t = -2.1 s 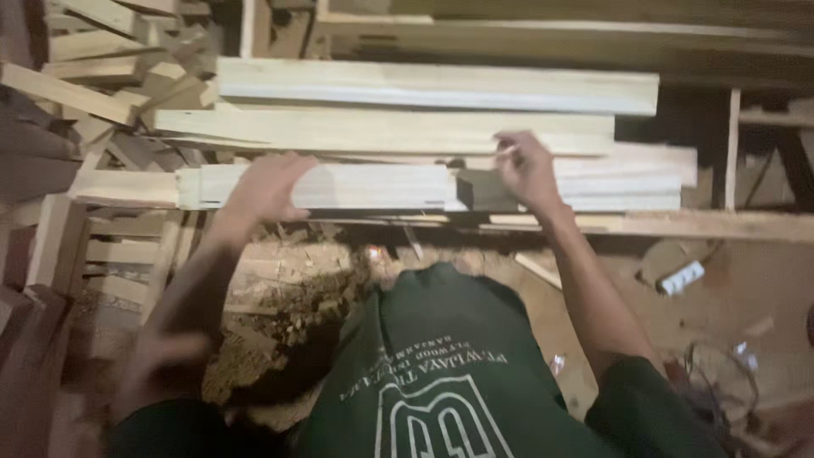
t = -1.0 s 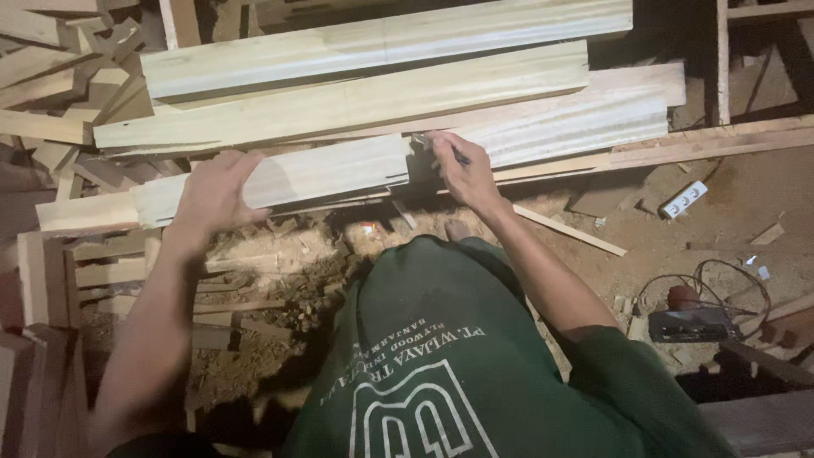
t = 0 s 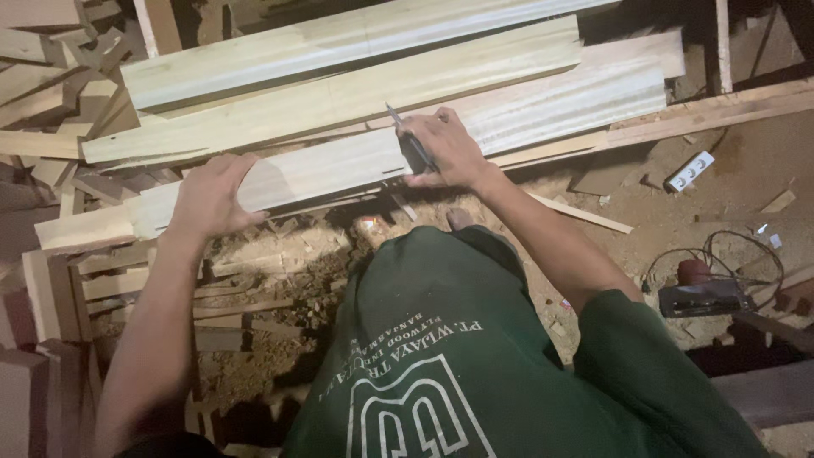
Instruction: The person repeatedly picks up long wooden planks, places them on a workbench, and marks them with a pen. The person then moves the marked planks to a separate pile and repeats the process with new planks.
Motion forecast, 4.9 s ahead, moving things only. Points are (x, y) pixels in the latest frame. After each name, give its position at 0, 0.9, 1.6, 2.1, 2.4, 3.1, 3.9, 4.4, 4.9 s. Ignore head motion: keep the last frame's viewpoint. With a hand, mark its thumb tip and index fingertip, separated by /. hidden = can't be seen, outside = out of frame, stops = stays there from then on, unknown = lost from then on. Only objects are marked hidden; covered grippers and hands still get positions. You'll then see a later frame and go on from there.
dark pen: (411, 137) (420, 129) (434, 150) (434, 149) (468, 154) (242, 124) (120, 185) (128, 194) (120, 169)
short white slotted plank: (275, 182) (278, 180) (275, 180) (273, 186) (249, 204) (203, 237) (214, 200) (182, 217) (183, 200)
left hand: (261, 214)/(256, 159) (263, 212)/(255, 157) (267, 212)/(258, 155) (276, 216)/(267, 166) (270, 229)/(261, 173) (280, 234)/(265, 193) (273, 164)/(267, 144) (264, 196)/(257, 161) (278, 200)/(258, 146)
right hand: (402, 186)/(402, 133) (410, 166)/(407, 121) (423, 140)/(414, 135) (432, 148)/(422, 149) (445, 152)/(437, 158) (235, 140)/(235, 133) (110, 195)/(139, 194) (126, 209)/(143, 195) (124, 187)/(142, 168)

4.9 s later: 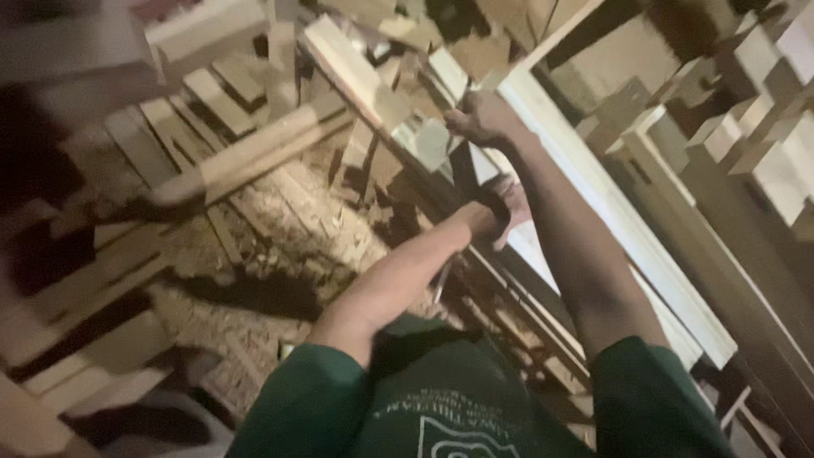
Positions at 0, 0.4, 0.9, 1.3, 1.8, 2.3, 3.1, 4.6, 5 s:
dark pen: (463, 108) (509, 183) (564, 270) (557, 273) (663, 257) (595, 258) (571, 250) hidden hidden
short white slotted plank: (511, 216) (505, 239) (499, 241) (495, 245) (604, 220) (571, 230) stops
long pinkish plank: hidden hidden hidden hidden hidden outside (76, 384) (91, 350) (195, 357)
left hand: (490, 252)/(529, 220) (496, 259)/(528, 233) (480, 273)/(522, 238) (468, 268)/(517, 229) (435, 278)/(433, 231) (390, 318)/(377, 280) (234, 359)/(255, 340) (316, 319)/(328, 324) (198, 341)/(219, 329)
right hand: (451, 118)/(466, 122) (471, 136)/(479, 134) (529, 284)/(550, 263) (511, 308)/(546, 271) (594, 282)/(641, 254) (542, 269)/(574, 242) (523, 263)/(543, 232) (314, 291)/(321, 293) (412, 301)/(405, 279)

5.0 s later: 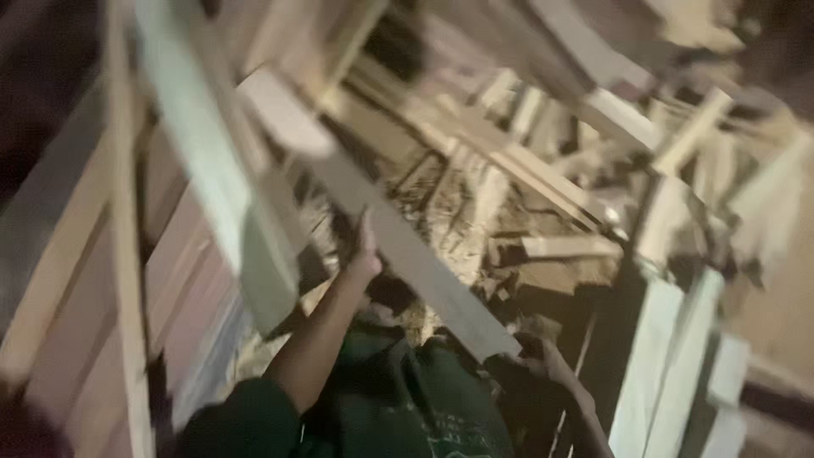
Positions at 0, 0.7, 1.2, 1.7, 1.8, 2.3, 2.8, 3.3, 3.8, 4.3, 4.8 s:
dark pen: hidden (542, 397) outside outside outside outside outside outside outside outside outside
short white slotted plank: (724, 435) (724, 435) (724, 435) (724, 435) (724, 435) (724, 435) outside outside outside outside outside
long pinkish plank: (375, 219) (416, 200) (648, 316) (528, 420) (536, 410) (582, 402) (594, 374) stops
left hand: (364, 207)/(368, 213) (451, 212)/(419, 198) (554, 381)/(570, 316) (520, 446)/(580, 456) (538, 457)/outside outside outside outside outside outside outside
right hand: (504, 354)/(509, 334) (490, 407)/(517, 397) outside outside outside outside outside outside outside outside outside

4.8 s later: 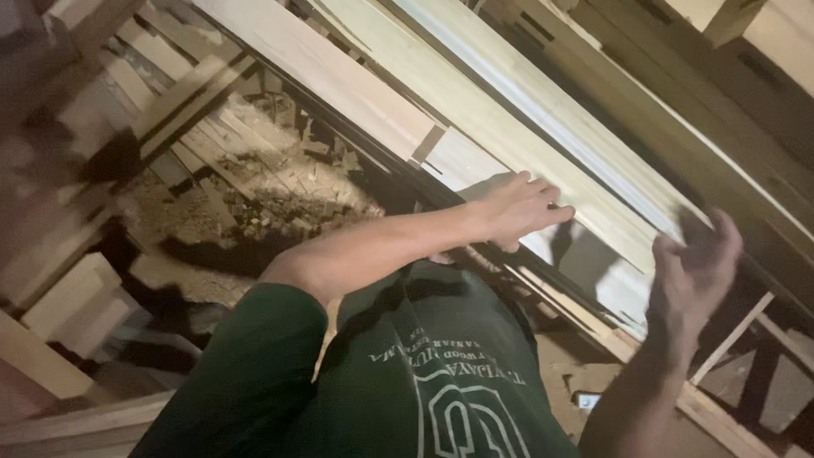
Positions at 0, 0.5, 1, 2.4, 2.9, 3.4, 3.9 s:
dark pen: (573, 225) (447, 101) (453, 99) (543, 160) (525, 142) (527, 145) hidden
short white slotted plank: (537, 229) (505, 216) (517, 216) (373, 60) (379, 65) stops
left hand: (510, 243)/(571, 206) (501, 248)/(552, 215) (525, 249)/(546, 220) (362, 88)/(409, 43) (366, 93)/(411, 50) (368, 94)/(415, 52) (371, 96)/(417, 53)
right hand: (667, 239)/(706, 210) (437, 87)/(439, 110) (443, 98)/(451, 101) (495, 193)/(539, 144) (477, 186)/(517, 136) (476, 188)/(518, 135) (585, 177)/(587, 160)

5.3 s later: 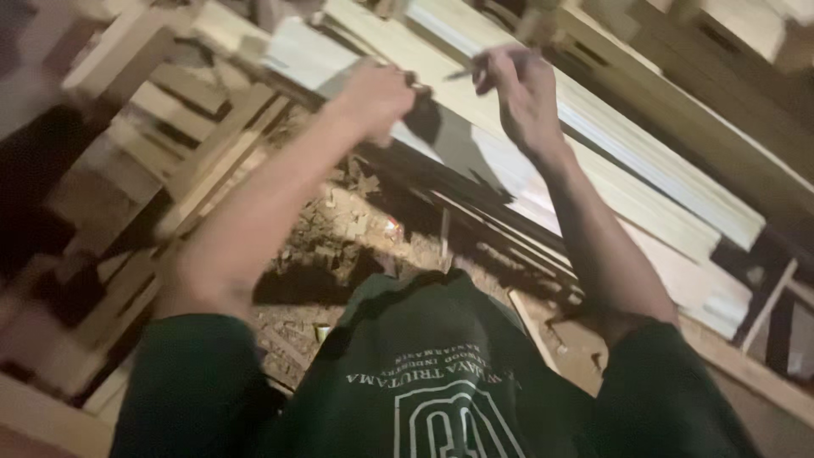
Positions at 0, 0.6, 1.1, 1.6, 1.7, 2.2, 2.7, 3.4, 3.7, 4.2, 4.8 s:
dark pen: (473, 69) (274, 39) hidden hidden hidden (515, 127) (498, 134) (569, 79) (572, 69) (516, 134) (532, 171)
short white slotted plank: (394, 121) (419, 110) (411, 107) (414, 109) (406, 107) (400, 209) (367, 274) (368, 290) (377, 294) (408, 255) (464, 196)
long pinkish plank: (541, 197) hidden hidden hidden hidden (455, 160) (491, 183) (590, 126) (590, 121) (364, 373) (364, 373)
left hand: (375, 132)/(387, 115) (428, 114)/(435, 95) (423, 125)/(437, 94) (403, 132)/(441, 91) (400, 134)/(442, 86) (383, 228)/(420, 187) (351, 299)/(368, 253) (346, 296)/(360, 267) (364, 315)/(372, 270) (407, 280)/(427, 229) (448, 233)/(462, 183)
right hand: (496, 51)/(479, 68) (259, 13)/(274, 17) (267, 2)/outside outside outside (471, 182)/(498, 137) (469, 201)/(487, 149) (540, 141)/(556, 94) (541, 130)/(558, 81) (495, 205)/(505, 157) (507, 229)/(521, 179)

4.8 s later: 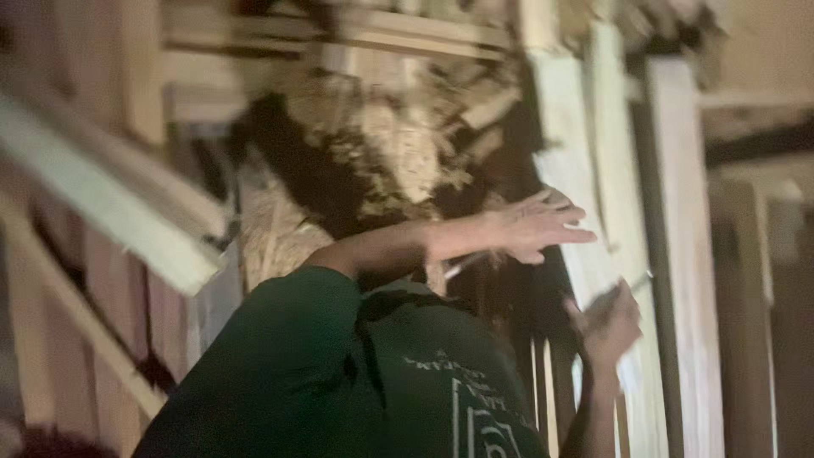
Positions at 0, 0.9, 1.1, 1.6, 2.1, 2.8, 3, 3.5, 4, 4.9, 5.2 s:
long pale green plank with split end: (89, 191) (209, 138) (214, 152) (250, 194) (345, 181) (342, 183) (342, 186) (353, 201) (375, 214) (373, 228) (369, 212)
long thin wooden strip: (70, 299) (70, 299) (70, 299) (70, 299) (70, 299) (186, 237) (189, 241) (198, 285) (115, 334) (124, 277) (93, 355)
left hand: (536, 258)/(593, 238) (228, 155)/(161, 136) (232, 162)/(161, 149) (287, 227)/(220, 213) (264, 189)/(204, 178) (200, 220)/(188, 223) (211, 231)/(205, 238) (228, 292)/(221, 290) (137, 279)/(135, 275) (160, 295)/(141, 289) (90, 264)/(65, 264)
right hand: (566, 301)/(621, 282) (546, 197)/(554, 185) (438, 205)/(435, 198) (300, 278)/(297, 284) (531, 255)/(508, 242) (515, 308)/(527, 301) (526, 312)/(537, 304) (553, 344)/(561, 333) (569, 354)/(577, 342) (564, 339)/(575, 329) (567, 327)/(581, 318)

